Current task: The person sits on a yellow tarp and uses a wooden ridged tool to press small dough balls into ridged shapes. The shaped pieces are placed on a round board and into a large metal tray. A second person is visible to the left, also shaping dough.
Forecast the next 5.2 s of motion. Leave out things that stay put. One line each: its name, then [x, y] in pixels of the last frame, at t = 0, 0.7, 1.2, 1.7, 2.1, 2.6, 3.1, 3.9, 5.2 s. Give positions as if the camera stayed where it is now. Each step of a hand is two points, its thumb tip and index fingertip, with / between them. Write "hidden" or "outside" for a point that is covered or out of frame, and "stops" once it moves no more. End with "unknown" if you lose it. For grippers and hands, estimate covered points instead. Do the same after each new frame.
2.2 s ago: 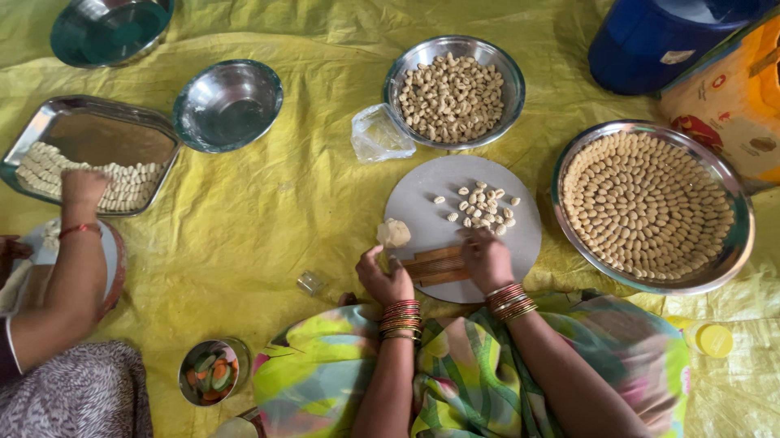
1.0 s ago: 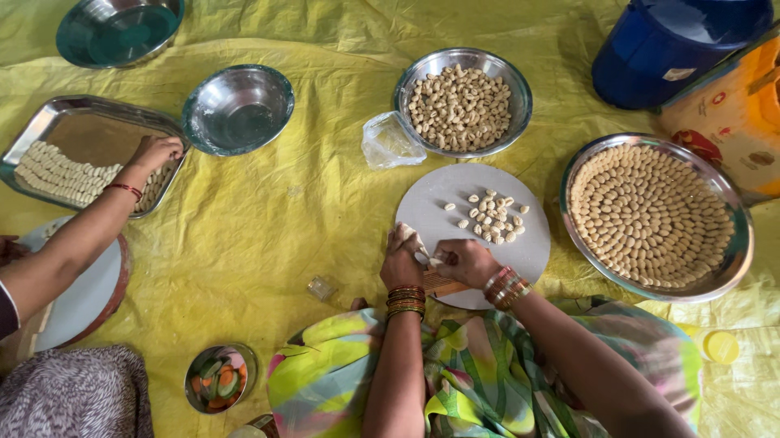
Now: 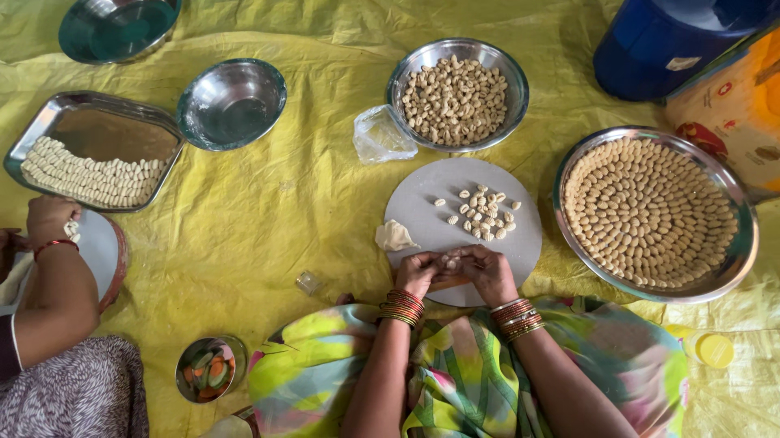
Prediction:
small dough piece: [450, 263] [462, 258] [471, 251] [467, 257] [463, 255] [459, 251] [456, 254] [457, 257] [446, 266]
left hand: [443, 260]/[447, 260] [452, 269]/[455, 270] [395, 233]/[394, 226] [398, 239]/[396, 234] [406, 242]/[399, 225] [452, 254]/[453, 246] [447, 251]/[448, 247] [403, 267]/[391, 269] [411, 257]/[404, 273]
right hand: [459, 268]/[454, 255] [470, 256]/[468, 249] [471, 251]/[473, 244] [471, 257]/[468, 249] [466, 256]/[462, 247] [468, 253]/[464, 247] [460, 256]/[459, 248] [460, 258]/[459, 251] [448, 268]/[448, 262]

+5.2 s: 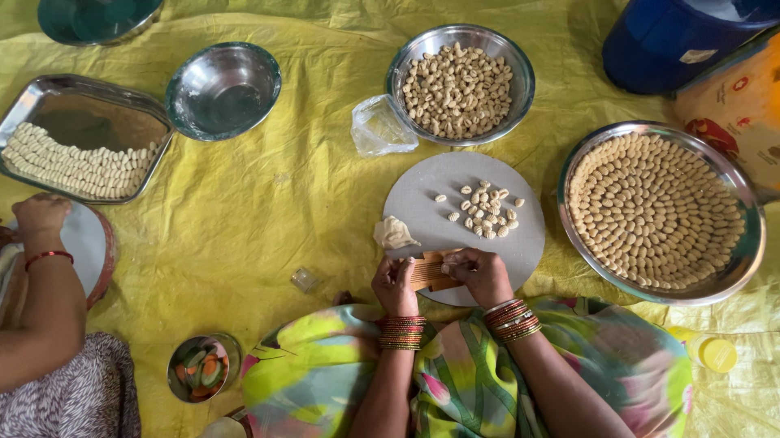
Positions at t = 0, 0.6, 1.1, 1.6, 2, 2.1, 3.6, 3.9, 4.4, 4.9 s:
ridged wooden paddle: [431, 270] [441, 272] [443, 273] [445, 278] [446, 281] [445, 281] [471, 287] stops
large dough lump: [394, 232] [394, 232] [394, 232] [394, 232] [394, 232] [394, 232] [434, 244] [444, 256] [445, 285] [445, 279]
small dough piece: [446, 268] [455, 266] [465, 263] [474, 263] [482, 265] [483, 263] hidden hidden hidden hidden
left hand: [410, 258]/[403, 275] [408, 259]/[397, 279] [407, 258]/[397, 278] [405, 258]/[396, 277] [395, 263]/[391, 269] [397, 265]/[388, 267] [439, 249]/[425, 230] [433, 247]/[431, 234] [446, 251]/[464, 272] [454, 262]/[460, 267]
right hand: [448, 270]/[449, 263] [462, 267]/[460, 262] [472, 263]/[471, 260] [481, 262]/[481, 258] [488, 262]/[482, 260] [489, 258]/[481, 259] [452, 257]/[454, 235] [458, 255]/[456, 242] [460, 273]/[452, 265] [472, 262]/[467, 253]

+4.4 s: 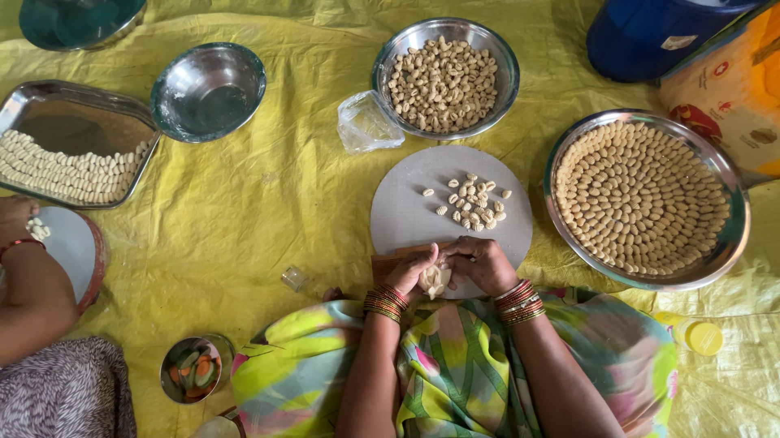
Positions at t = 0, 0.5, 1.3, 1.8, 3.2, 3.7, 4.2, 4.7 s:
large dough lump: [434, 277] [435, 271] [399, 240] [403, 223] [399, 228] stops
small dough piece: hidden hidden [491, 225] [477, 229] [429, 268] [428, 268] [459, 239] [455, 243]
left hand: [434, 243]/[453, 264] [444, 255]/[450, 260] [387, 228]/[383, 212] [410, 232]/[394, 206] [423, 267]/[427, 276] [419, 270]/[420, 275] [400, 230]/[392, 228] [403, 253]/[396, 236]
right hand: [448, 265]/[440, 257] [460, 254]/[455, 245] [488, 229]/[490, 223] [475, 231]/[479, 229] [436, 275]/[430, 260] [434, 280]/[433, 260] [456, 246]/[456, 235] [456, 242]/[452, 237]

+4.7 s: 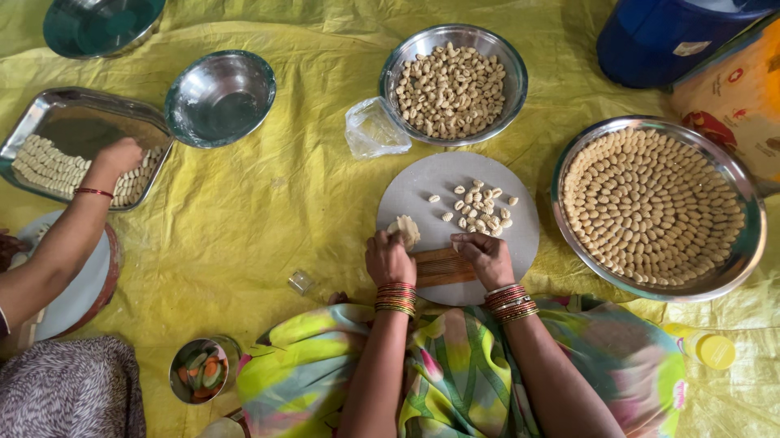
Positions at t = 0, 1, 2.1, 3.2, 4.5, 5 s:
ridged wooden paddle: [438, 266] [426, 264] [416, 266] [427, 267] [437, 267] [437, 267]
large dough lump: [405, 231] [405, 231] [405, 231] [405, 231] [407, 232] [428, 244]
small dough piece: [458, 246] [453, 249] [432, 265] [452, 259] hidden hidden
left hand: [407, 255]/[400, 238] [396, 260]/[385, 261] [406, 254]/[397, 268] [400, 257]/[390, 273] [412, 249]/[392, 222] [425, 260]/[421, 237]
right hand: [460, 245]/[455, 240] [459, 252]/[454, 250] [436, 267]/[435, 260] [462, 259]/[461, 256] [463, 247]/[461, 233] [448, 251]/[446, 238]

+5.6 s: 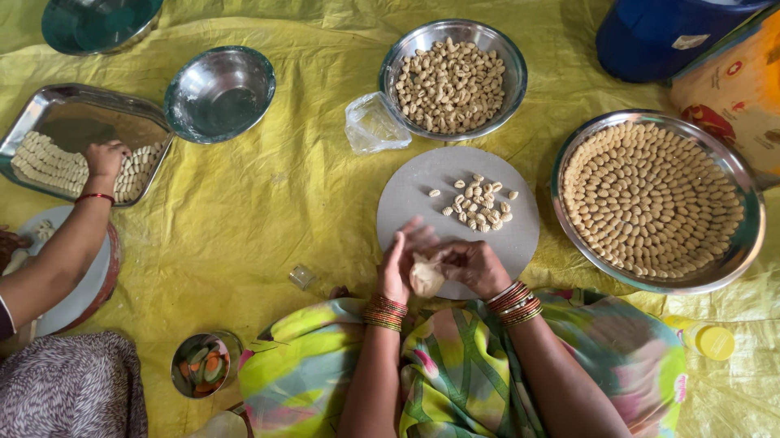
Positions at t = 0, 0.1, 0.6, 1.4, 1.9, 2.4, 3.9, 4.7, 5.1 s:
ridged wooden paddle: [434, 258] [434, 258] [434, 258] [434, 258] [434, 258] [434, 258] [434, 258] [426, 271] [425, 274]
large dough lump: [425, 275] [425, 284] [427, 290] [422, 285] [389, 254] [399, 263] [396, 230] stops
small dough piece: hidden hidden hidden [472, 248] [464, 231] [459, 239] [454, 243] [452, 247] [452, 252]
left hand: [403, 234]/[420, 222] [421, 237]/[444, 239] [431, 248]/[442, 267] [430, 254]/[432, 234] [395, 245]/[384, 226] [397, 236]/[401, 235] [401, 246]/[388, 222] [398, 263]/[368, 261] [400, 278]/[397, 282]
right hand: [441, 271]/[436, 260] [438, 272]/[429, 261] [445, 276]/[433, 264] [459, 241]/[461, 232] [468, 237]/[466, 223] [461, 237]/[458, 236] [446, 250]/[456, 240] [454, 244]/[454, 241] [458, 236]/[451, 245]

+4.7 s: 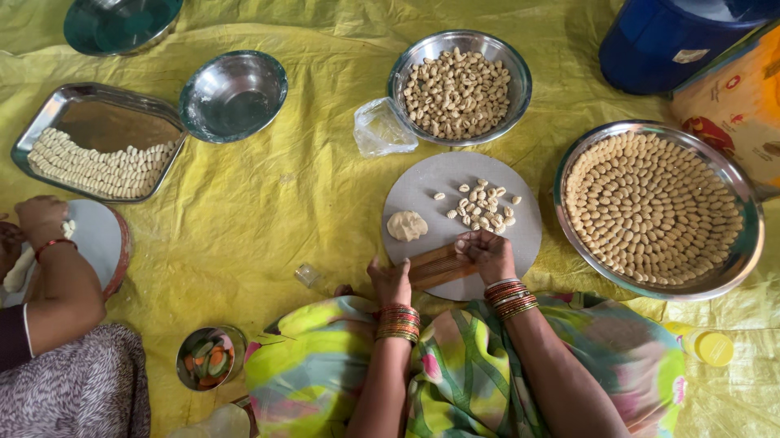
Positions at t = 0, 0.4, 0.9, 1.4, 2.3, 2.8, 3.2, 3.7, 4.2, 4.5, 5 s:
small dough piece: [461, 246] [460, 251] [459, 247] [436, 261] [471, 238] [462, 239] [458, 240] [465, 241] [453, 250] [442, 261] [448, 259]
left hand: [407, 261]/[376, 259] [407, 276]/[404, 280] [398, 268]/[394, 273] [421, 262]/[414, 255] [433, 258]/[431, 257] [418, 240]/[413, 231] [413, 250]/[405, 234] [407, 266]/[394, 272] [418, 254]/[409, 267] stops
right hand: [463, 243]/[463, 240] [467, 235]/[459, 244] [459, 252]/[454, 236] [445, 264]/[440, 253] [464, 240]/[464, 230] [465, 243]/[463, 235] [463, 240]/[463, 239] [471, 236]/[463, 242] [461, 252]/[456, 245] [444, 264]/[444, 257] [450, 261]/[452, 254]

